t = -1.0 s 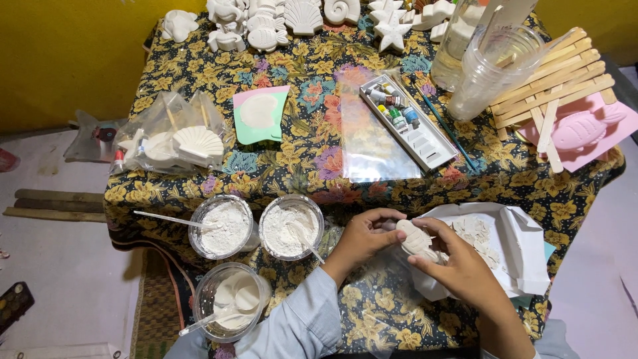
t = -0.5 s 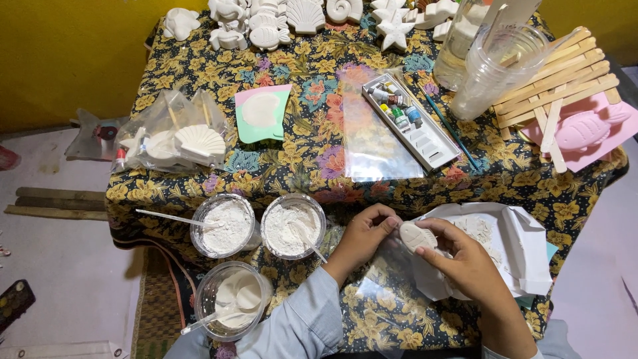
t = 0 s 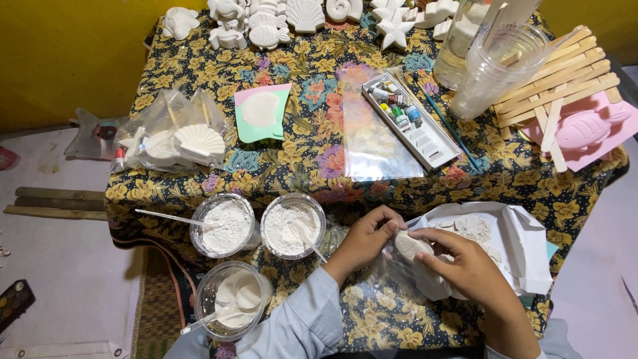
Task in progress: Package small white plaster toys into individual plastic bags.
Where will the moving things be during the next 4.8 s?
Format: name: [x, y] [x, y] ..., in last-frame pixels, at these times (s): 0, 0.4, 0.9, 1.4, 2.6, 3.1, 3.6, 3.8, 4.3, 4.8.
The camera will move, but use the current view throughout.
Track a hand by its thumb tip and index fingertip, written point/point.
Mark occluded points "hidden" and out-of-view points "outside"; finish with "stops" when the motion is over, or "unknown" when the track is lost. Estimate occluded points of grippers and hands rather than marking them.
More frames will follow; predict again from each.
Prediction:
white plaster turtle toy: [413, 246] [414, 248] [415, 237] [419, 235] [406, 230] [411, 240] [410, 264] [408, 266] [405, 262] [426, 244]
small clear plastic bag: [385, 284] [383, 285] [384, 285] [386, 280] [398, 255] [399, 265] [407, 261] [405, 259] [403, 257] [415, 245]
left hand: [399, 219]/[403, 227] [398, 220]/[403, 219] [413, 249]/[412, 226] [403, 229]/[407, 221] [382, 207]/[382, 210] [392, 215]/[393, 224] [395, 218]/[396, 227] [394, 218]/[396, 226] [390, 208]/[389, 217] [401, 231]/[402, 232]
right hand: [419, 255]/[408, 235] [421, 254]/[410, 234] [422, 246]/[414, 224] [425, 243]/[419, 221] [434, 238]/[430, 240] [442, 249]/[436, 255] [434, 246]/[433, 232] [417, 268]/[426, 221] [412, 268]/[422, 223] [435, 245]/[448, 216]

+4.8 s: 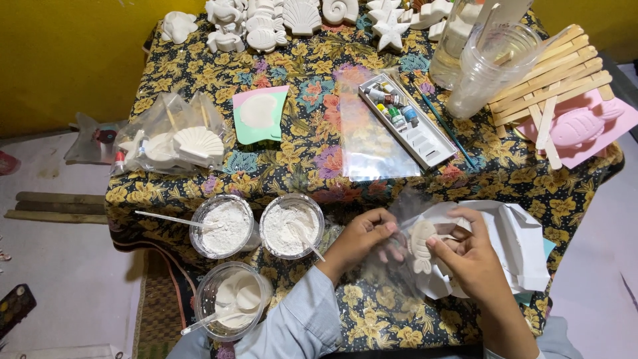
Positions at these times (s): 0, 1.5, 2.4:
white plaster turtle toy: [423, 243] [395, 249] [390, 258]
small clear plastic bag: [412, 244] [400, 250] [400, 257]
left hand: [398, 231]/[399, 232] [383, 209]/[403, 210] [389, 215]/[404, 223]
right hand: [431, 245]/[444, 215] [416, 260]/[403, 235] [413, 265]/[399, 242]

